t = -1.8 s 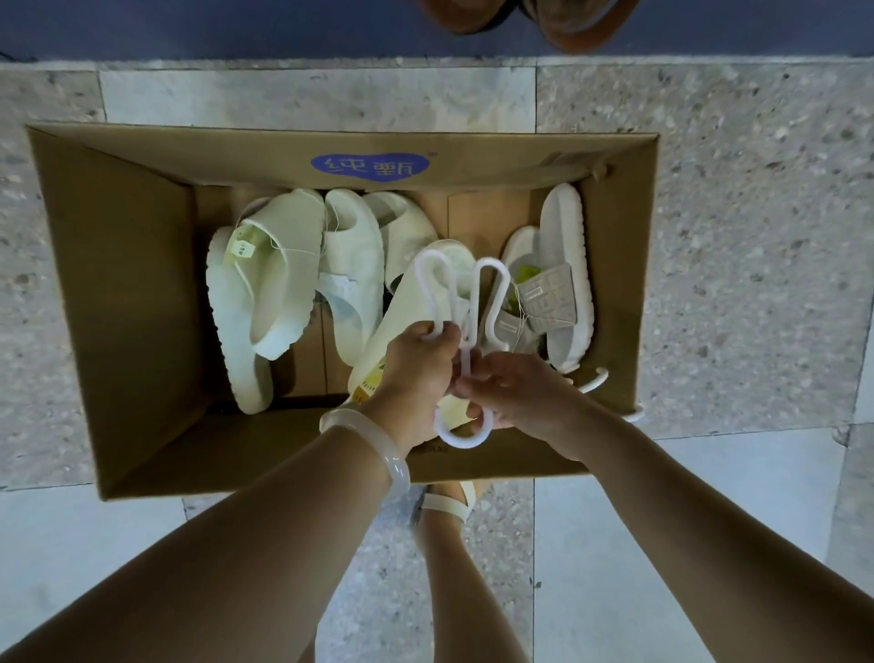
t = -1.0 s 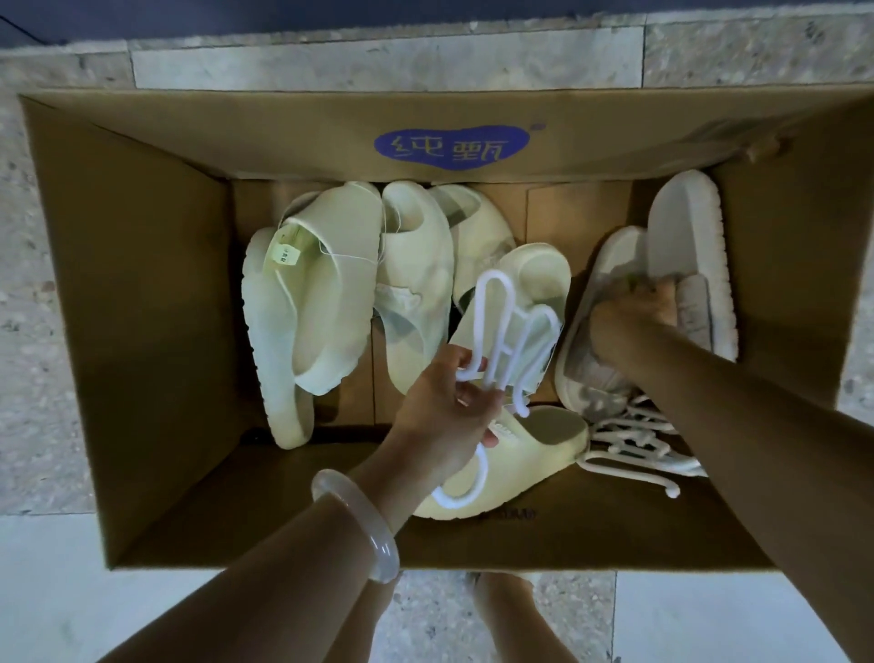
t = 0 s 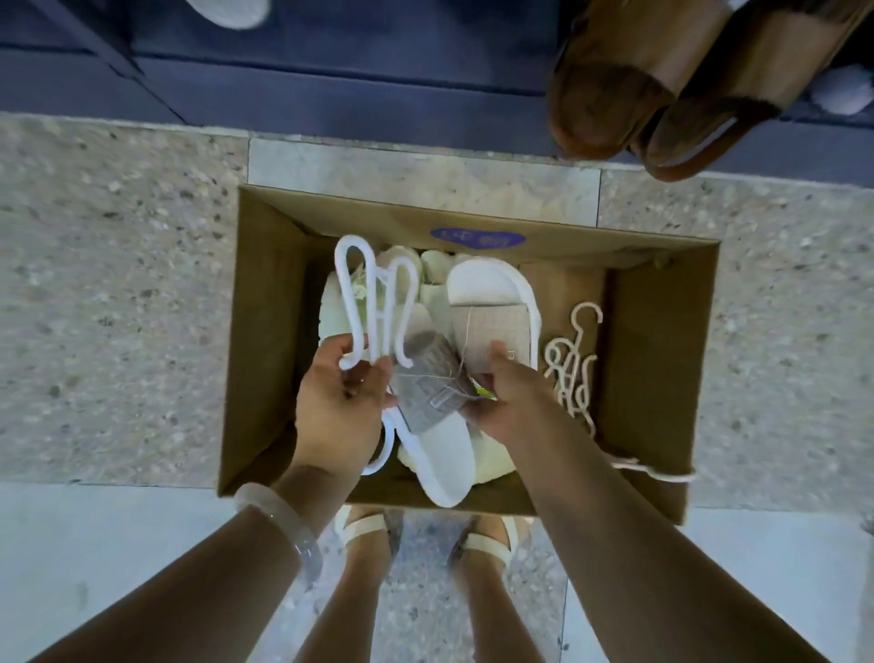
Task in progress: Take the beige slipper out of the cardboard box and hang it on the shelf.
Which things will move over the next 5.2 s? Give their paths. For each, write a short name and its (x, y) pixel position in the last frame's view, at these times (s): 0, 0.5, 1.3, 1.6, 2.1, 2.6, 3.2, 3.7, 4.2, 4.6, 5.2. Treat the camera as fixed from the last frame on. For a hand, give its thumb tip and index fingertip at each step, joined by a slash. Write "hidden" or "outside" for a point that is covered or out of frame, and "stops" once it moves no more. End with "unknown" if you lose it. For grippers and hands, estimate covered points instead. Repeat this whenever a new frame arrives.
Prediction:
white plastic slipper hanger: (378, 342) (421, 388) (501, 394) (491, 378) (485, 366) (468, 326) (457, 320) (460, 321) (480, 346) (494, 283) hidden
beige slipper with woven strap: (429, 390) (440, 403) (445, 392) (444, 398) (441, 366) (423, 354) (417, 377) (417, 371) (417, 391) (443, 339) hidden
beige slipper with woven strap and green tag: (492, 335) (489, 343) (492, 335) (492, 335) (492, 335) (492, 335) (492, 335) (491, 335) (511, 326) (558, 326) hidden
left hand: (382, 353)/(377, 342) (425, 407)/(425, 394) (438, 310)/(433, 303) (455, 332)/(433, 323) (435, 294)/(407, 338) (454, 334)/(422, 300) (440, 289)/(424, 312) (442, 302)/(428, 305) (458, 330)/(450, 336) (459, 261)/(460, 253) unknown
right hand: (482, 339)/(467, 354) (493, 387)/(503, 354) (539, 410)/(528, 410) (508, 410)/(502, 418) (507, 400)/(497, 405) (495, 348)/(486, 354) (476, 347)/(467, 353) (501, 310)/(489, 315) (526, 302)/(519, 304) (580, 349)/(566, 346) unknown

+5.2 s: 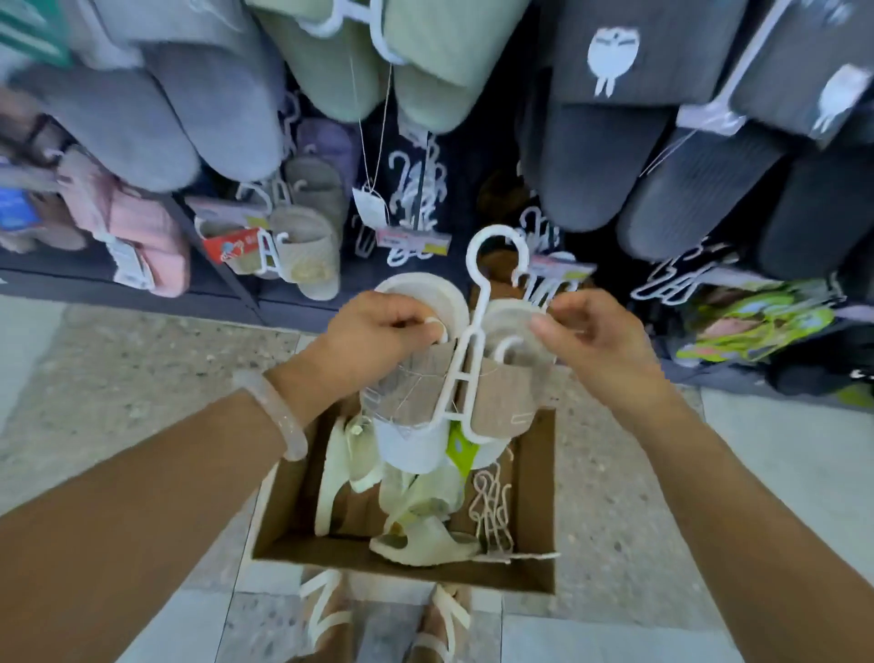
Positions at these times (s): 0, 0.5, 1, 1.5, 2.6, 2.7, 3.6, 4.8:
white plastic slipper hanger: (470, 349) outside hidden hidden hidden hidden hidden hidden
beige slipper with woven strap: (412, 372) (189, 216) hidden hidden hidden hidden hidden hidden
beige slipper with woven strap and green tag: (503, 383) (574, 215) hidden hidden hidden hidden hidden hidden
left hand: (441, 330)/(445, 341) (337, 88)/(311, 76) unknown
right hand: (526, 314)/(543, 310) outside unknown

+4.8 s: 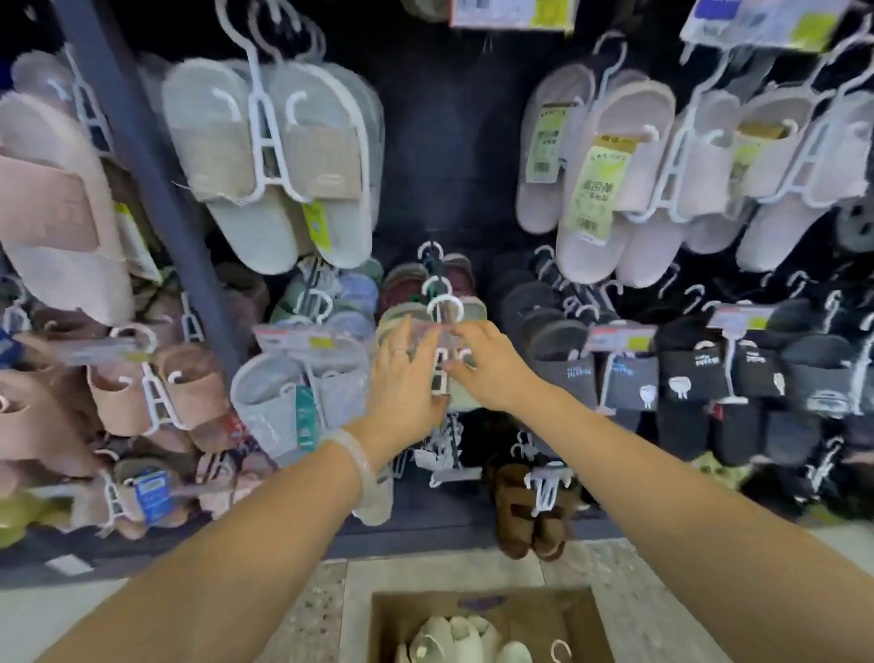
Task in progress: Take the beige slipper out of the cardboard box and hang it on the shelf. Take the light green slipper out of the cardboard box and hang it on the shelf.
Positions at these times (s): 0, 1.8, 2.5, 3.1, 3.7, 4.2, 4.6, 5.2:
white plastic slipper hanger: hidden outside outside outside (527, 652) outside (514, 635) (513, 617)
light green slipper with yellow label: hidden outside outside outside outside outside (470, 658) outside
light green slipper: hidden outside outside outside outside outside (509, 658) outside
left hand: (447, 385)/(432, 318) outside outside outside outside/(499, 635) (498, 661)/(485, 611) (501, 634)/(497, 598) (507, 595)/(500, 626)
right hand: (443, 360)/(449, 325) outside outside outside (520, 653)/(519, 640) outside/(507, 653) (516, 639)/(509, 628) (504, 613)/(505, 615)

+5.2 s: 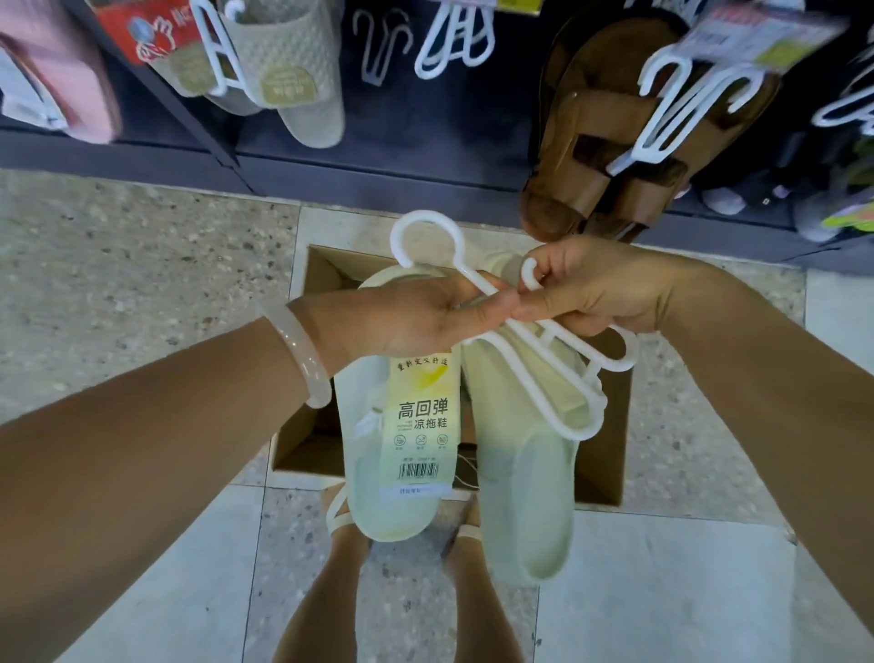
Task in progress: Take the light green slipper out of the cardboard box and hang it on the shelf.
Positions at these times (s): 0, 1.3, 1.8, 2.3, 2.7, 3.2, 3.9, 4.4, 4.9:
white plastic slipper hanger: (526, 325) (568, 396) (536, 364) (519, 384) (520, 386) (516, 347) (596, 365) hidden hidden
light green slipper with yellow label: (400, 407) (428, 423) (450, 416) (433, 425) (431, 418) (431, 384) (454, 403) hidden hidden
light green slipper: (519, 424) (510, 303) (500, 295) (513, 315) (516, 310) (555, 278) (680, 402) hidden hidden
left hand: (532, 283)/(491, 327) (429, 189)/(438, 298) (458, 211)/(455, 293) (501, 274)/(444, 308) (482, 266)/(462, 299) (461, 235)/(456, 280) (589, 81)/(539, 202) unknown
right hand: (509, 315)/(508, 316) (575, 376)/(585, 395) (546, 331)/(540, 364) (518, 350)/(548, 374) (576, 330)/(568, 319) (593, 263)/(609, 255) (832, 265)/(769, 238) unknown

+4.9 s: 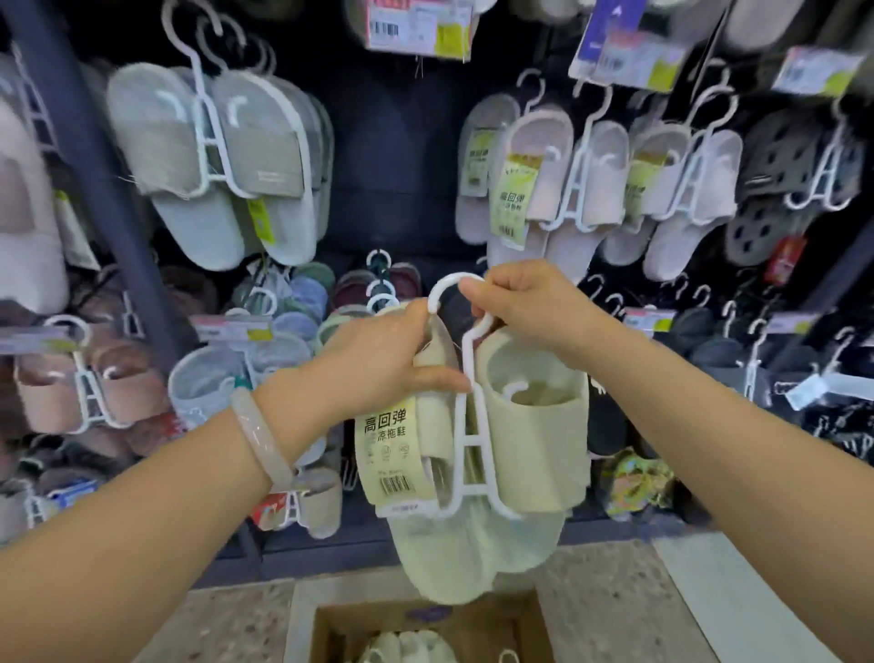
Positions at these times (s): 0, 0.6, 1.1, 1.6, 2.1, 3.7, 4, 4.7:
white plastic slipper hanger: (471, 403) (431, 326) (446, 325) (461, 319) (398, 290) (419, 156) (412, 156) (411, 158)
light green slipper with yellow label: (421, 451) (373, 388) (360, 421) (365, 422) (354, 370) (385, 217) (386, 213) (384, 191)
light green slipper: (530, 444) (488, 381) (486, 391) (523, 405) (448, 356) hidden (452, 198) (452, 179)
left hand: (476, 388)/(437, 315) (420, 272)/(379, 208) (440, 204)/(437, 253) (463, 206)/(454, 252) (401, 193)/(395, 225) (393, 68)/(387, 96) (402, 134)/(387, 72) (404, 216)/(373, 119)
right hand: (455, 275)/(474, 317) (439, 181)/(448, 225) (445, 225)/(449, 234) (498, 284)/(500, 283) (385, 196)/(399, 232) unknown

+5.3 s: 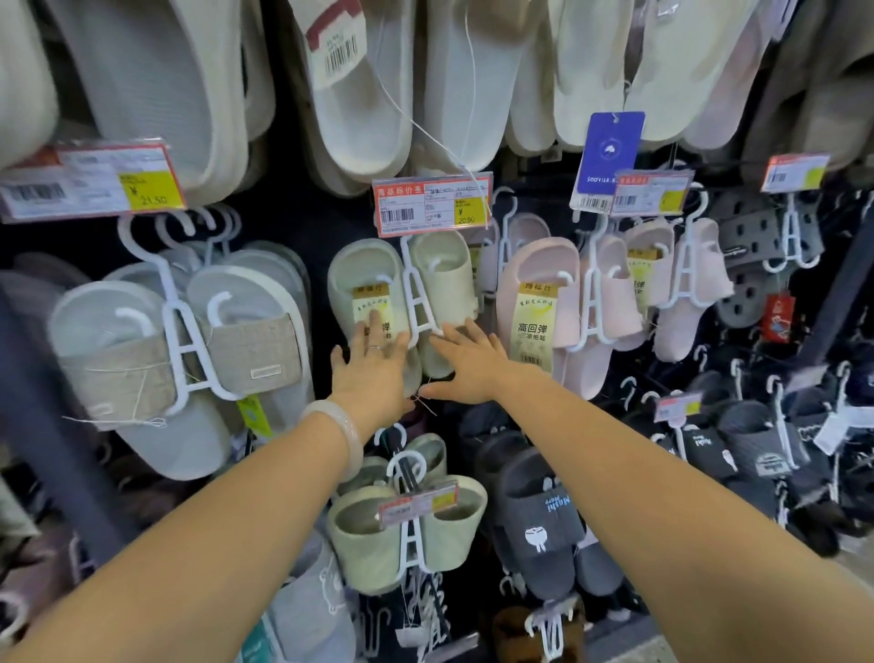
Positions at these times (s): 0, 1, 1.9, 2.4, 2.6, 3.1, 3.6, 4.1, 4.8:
left hand: (410, 399)/(403, 327) (538, 651)/(498, 546) outside outside outside outside outside outside outside
right hand: (419, 388)/(428, 331) (523, 601)/(506, 525) outside outside outside outside outside outside outside

